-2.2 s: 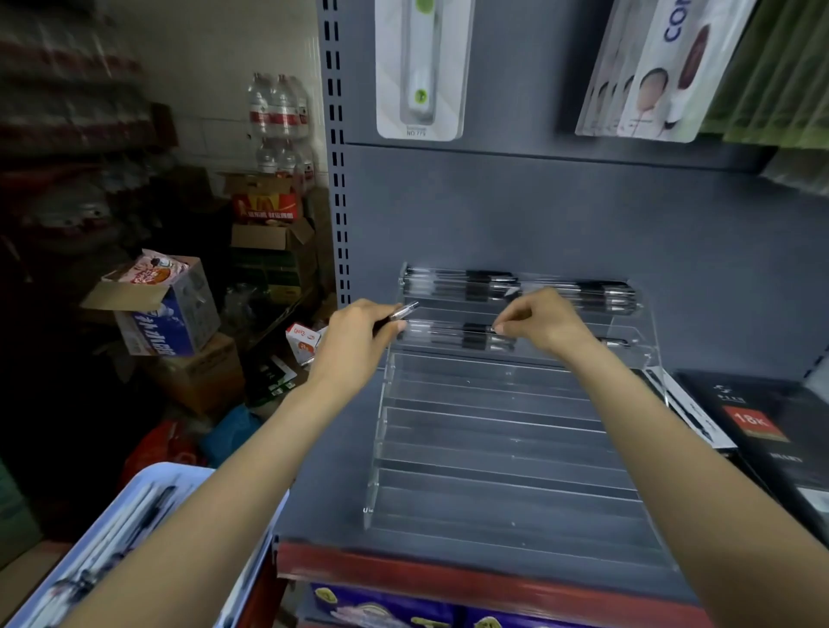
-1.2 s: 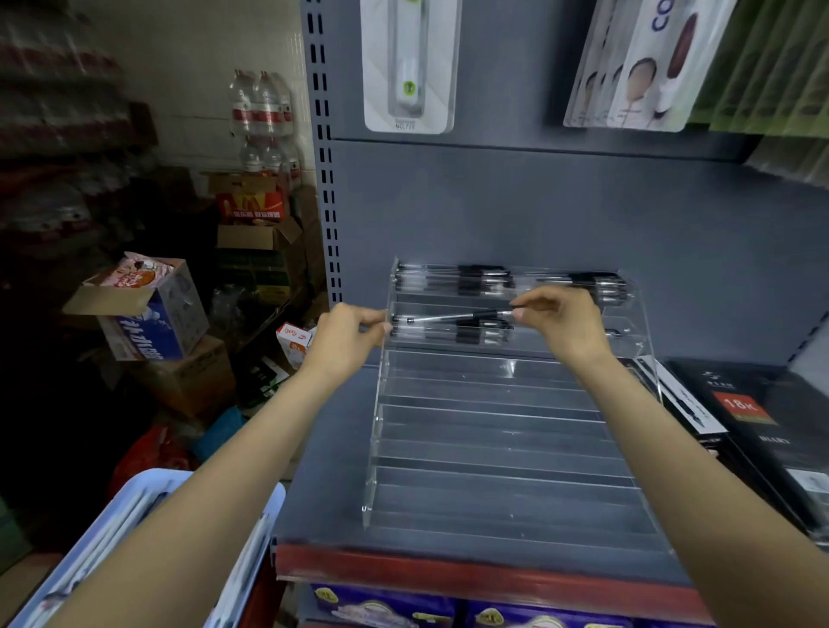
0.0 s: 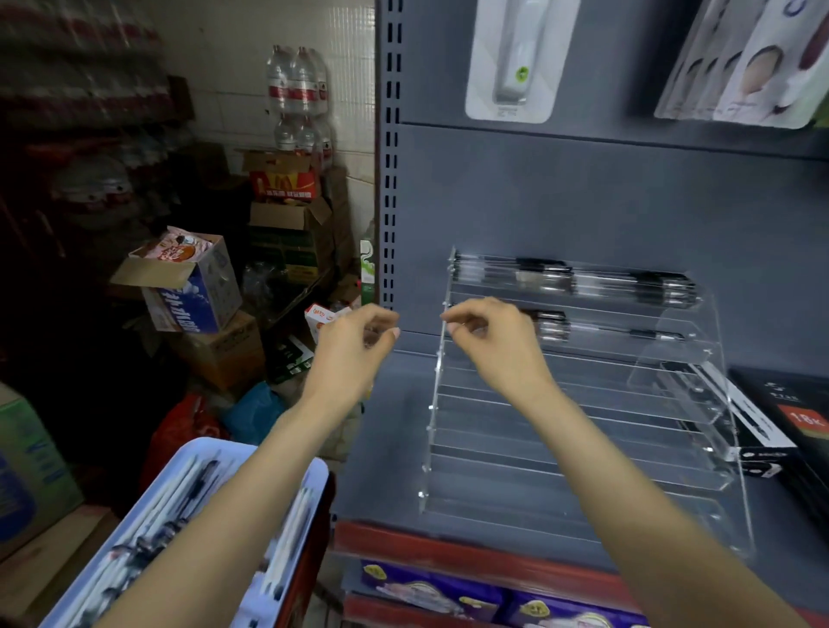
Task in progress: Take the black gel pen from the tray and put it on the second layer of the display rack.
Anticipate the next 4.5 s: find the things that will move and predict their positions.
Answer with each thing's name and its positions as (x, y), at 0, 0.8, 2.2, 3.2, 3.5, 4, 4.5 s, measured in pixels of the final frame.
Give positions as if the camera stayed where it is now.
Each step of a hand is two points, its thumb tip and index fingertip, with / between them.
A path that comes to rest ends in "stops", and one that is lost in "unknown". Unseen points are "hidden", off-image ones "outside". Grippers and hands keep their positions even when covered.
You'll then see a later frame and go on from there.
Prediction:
black gel pen: hidden hidden (466, 378) (591, 323) (641, 328) stops
left hand: (394, 324)/(399, 311) (135, 548)/(160, 511) (426, 393)/(431, 387) (559, 322)/(565, 316) (592, 313)/(598, 311) (635, 322)/(628, 322) (660, 326)/(634, 340)
right hand: (451, 326)/(438, 319) (192, 552)/(208, 531) (489, 365)/(487, 365) (688, 328)/(689, 300) (705, 326)/(708, 311) (706, 329)/(703, 317) (710, 331)/(713, 312)

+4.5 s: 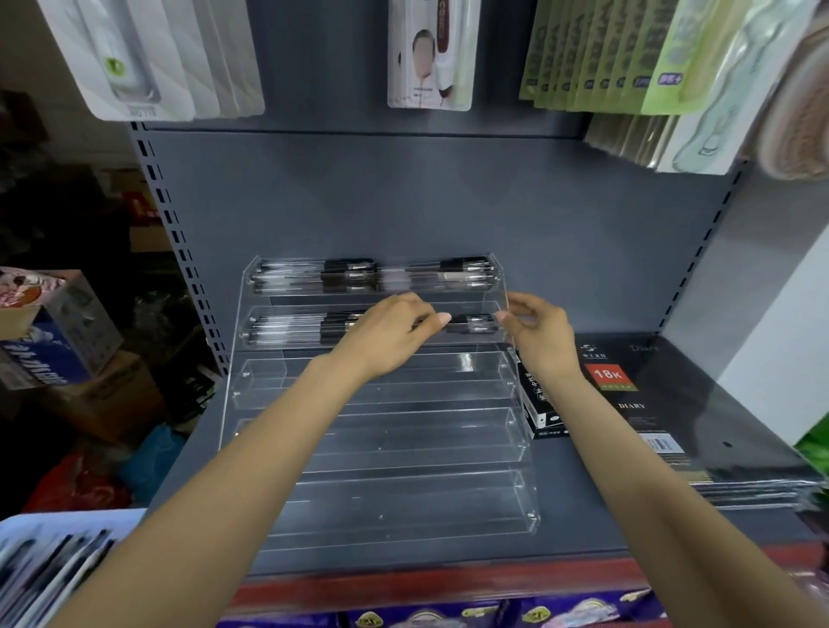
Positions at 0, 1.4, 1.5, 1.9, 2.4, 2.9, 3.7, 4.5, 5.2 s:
black gel pen: hidden outside outside outside outside (107, 407) (439, 321) stops
black gel pen: hidden hidden hidden hidden outside (104, 411) (389, 300) (422, 293) (441, 318)
left hand: (446, 313)/(437, 328) outside outside outside outside (125, 424)/(115, 442) (411, 297)/(407, 294) (440, 291)/(445, 277) (409, 312)/(415, 308)
right hand: (498, 310)/(506, 291) outside outside outside outside (115, 407)/(143, 368) (495, 312)/(517, 285) (491, 321)/(494, 295) (493, 320)/(498, 293)

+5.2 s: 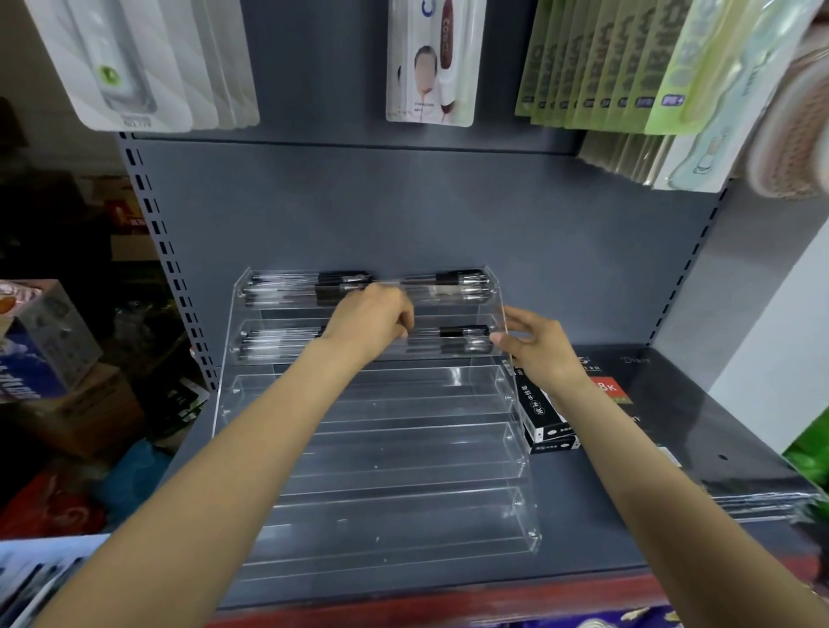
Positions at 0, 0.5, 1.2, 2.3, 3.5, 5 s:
black gel pen: hidden hidden hidden outside (410, 377) (440, 335)
black gel pen: hidden hidden hidden hidden (326, 359) (425, 320)
left hand: (404, 326)/(410, 321) (402, 318)/(407, 307) outside outside (342, 382)/(339, 382) (415, 319)/(424, 305)
right hand: (490, 333)/(494, 306) (490, 326)/(502, 298) outside outside (445, 366)/(446, 371) (488, 332)/(493, 310)

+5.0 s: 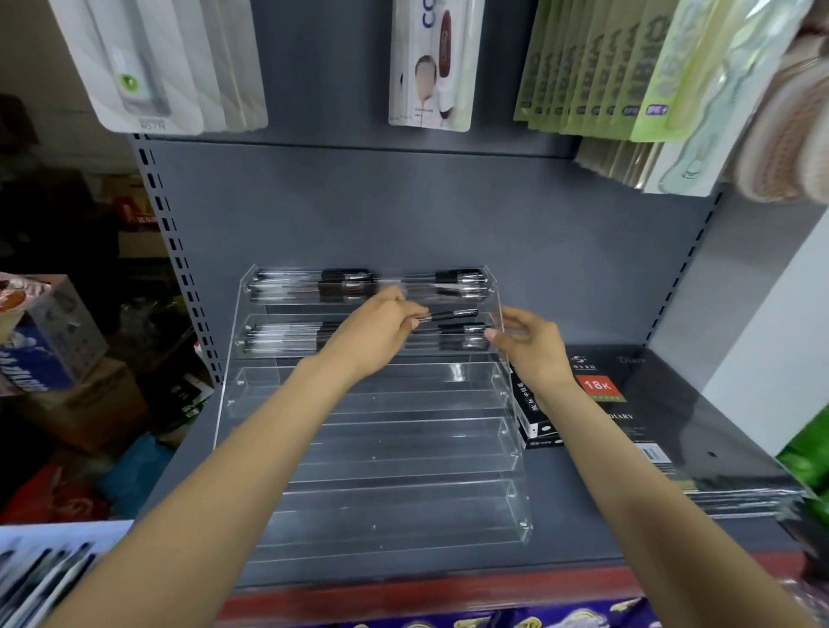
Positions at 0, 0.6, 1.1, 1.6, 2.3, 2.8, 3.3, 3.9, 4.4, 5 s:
black gel pen: hidden hidden hidden hidden hidden hidden outside (107, 511) (338, 373) (305, 383)
black gel pen: hidden hidden hidden hidden hidden hidden outside (88, 513) (222, 372) (239, 366)
left hand: (414, 316)/(423, 303) (419, 322)/(437, 314) (432, 335)/(426, 330) (320, 362)/(331, 356) outside outside outside (66, 527)/(58, 541) (192, 390)/(211, 382) (206, 381)/(225, 374)
right hand: (486, 330)/(491, 308) (487, 330)/(494, 308) (488, 330)/(494, 309) (372, 369)/(364, 360) outside outside outside (152, 490)/(141, 492) (362, 367)/(361, 361) (348, 375)/(353, 376)

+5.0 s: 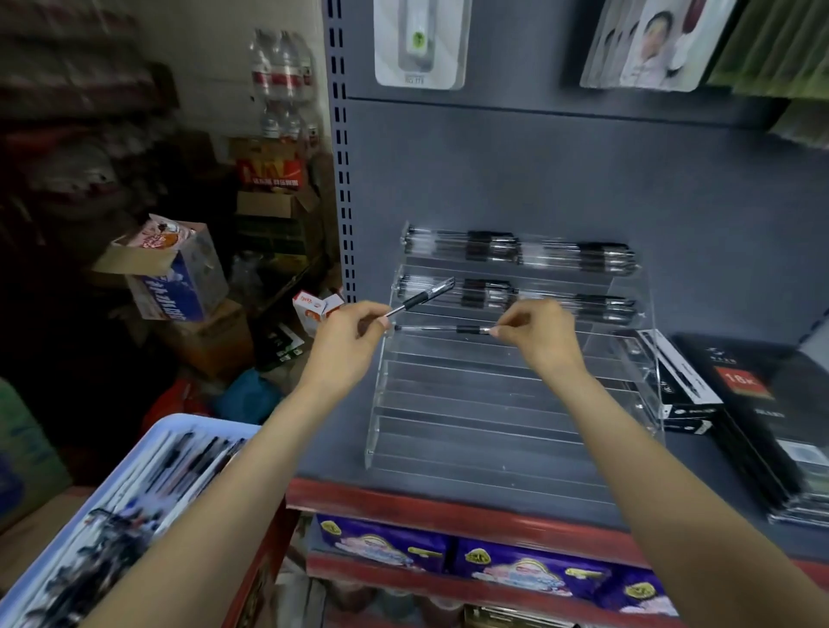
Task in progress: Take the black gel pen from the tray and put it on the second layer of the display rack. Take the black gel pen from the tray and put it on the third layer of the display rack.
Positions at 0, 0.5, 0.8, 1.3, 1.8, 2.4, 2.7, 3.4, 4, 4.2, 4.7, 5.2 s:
black gel pen: (404, 306) (437, 315) (472, 314) (452, 335) (448, 336) hidden hidden hidden hidden hidden hidden hidden
black gel pen: hidden hidden hidden hidden hidden hidden hidden (144, 565) (125, 509) (108, 462) (304, 385) (452, 323)
black gel pen: hidden hidden hidden hidden hidden hidden hidden (75, 586) (52, 552) (82, 472) (301, 385) (365, 322)
left hand: (382, 313)/(393, 310) (414, 317)/(424, 305) (410, 310)/(404, 271) (396, 328)/(390, 301) (386, 323)/(383, 307) (101, 494)/(119, 483) (40, 587)/(71, 544) (78, 588)/(68, 569) (62, 510)/(59, 533) (101, 449)/(112, 461) (323, 397)/(313, 399) (364, 326)/(376, 301)
right hand: (491, 329)/(496, 330) (496, 319)/(493, 300) (523, 313)/(520, 306) (492, 332)/(490, 333) (474, 326)/(473, 320) (158, 499)/(164, 485) (126, 583)/(158, 535) (174, 569)/(181, 562) (150, 548)/(143, 551) (120, 511)/(115, 515) (355, 365)/(344, 356) (499, 311)/(498, 307)

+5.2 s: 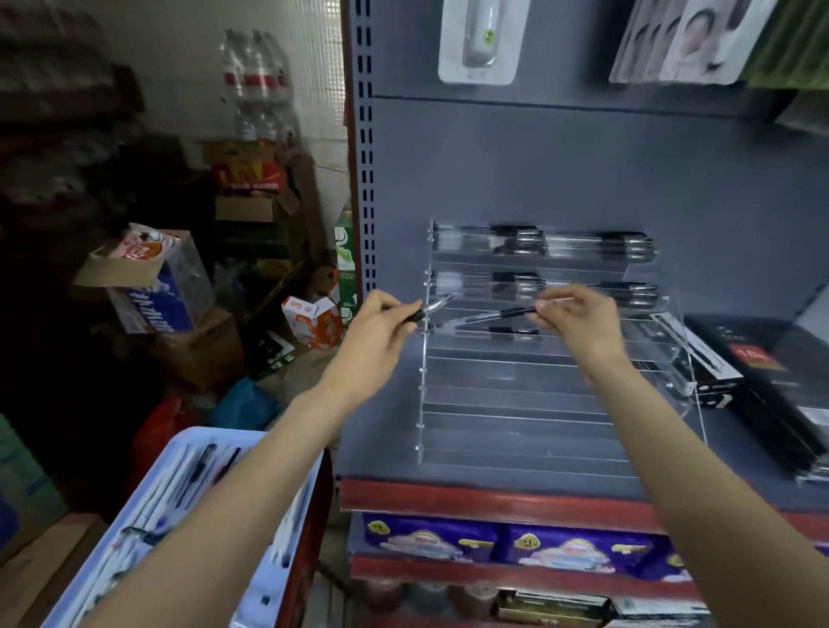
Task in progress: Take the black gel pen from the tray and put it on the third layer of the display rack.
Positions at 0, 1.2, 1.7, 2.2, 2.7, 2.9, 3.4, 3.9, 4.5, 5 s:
black gel pen: (407, 320) (469, 317) (488, 331) (483, 331) hidden hidden hidden hidden hidden hidden
black gel pen: hidden hidden hidden hidden hidden hidden hidden (149, 626) (401, 361) (497, 308)
black gel pen: hidden hidden hidden hidden hidden hidden hidden (125, 564) (338, 358) (424, 306)
left hand: (409, 323)/(417, 298) (467, 316)/(476, 301) (435, 335)/(425, 303) (432, 334)/(426, 311) (237, 438)/(247, 433) (114, 532)/(133, 525) outside (111, 577)/(109, 587) (338, 361)/(350, 374) (427, 307)/(427, 323)
right hand: (537, 302)/(536, 298) (520, 314)/(515, 306) (537, 323)/(528, 320) (523, 331)/(511, 328) (288, 440)/(276, 432) (187, 538)/(188, 520) outside/(162, 602) (158, 581)/(205, 516) (431, 347)/(456, 346) (527, 309)/(531, 303)

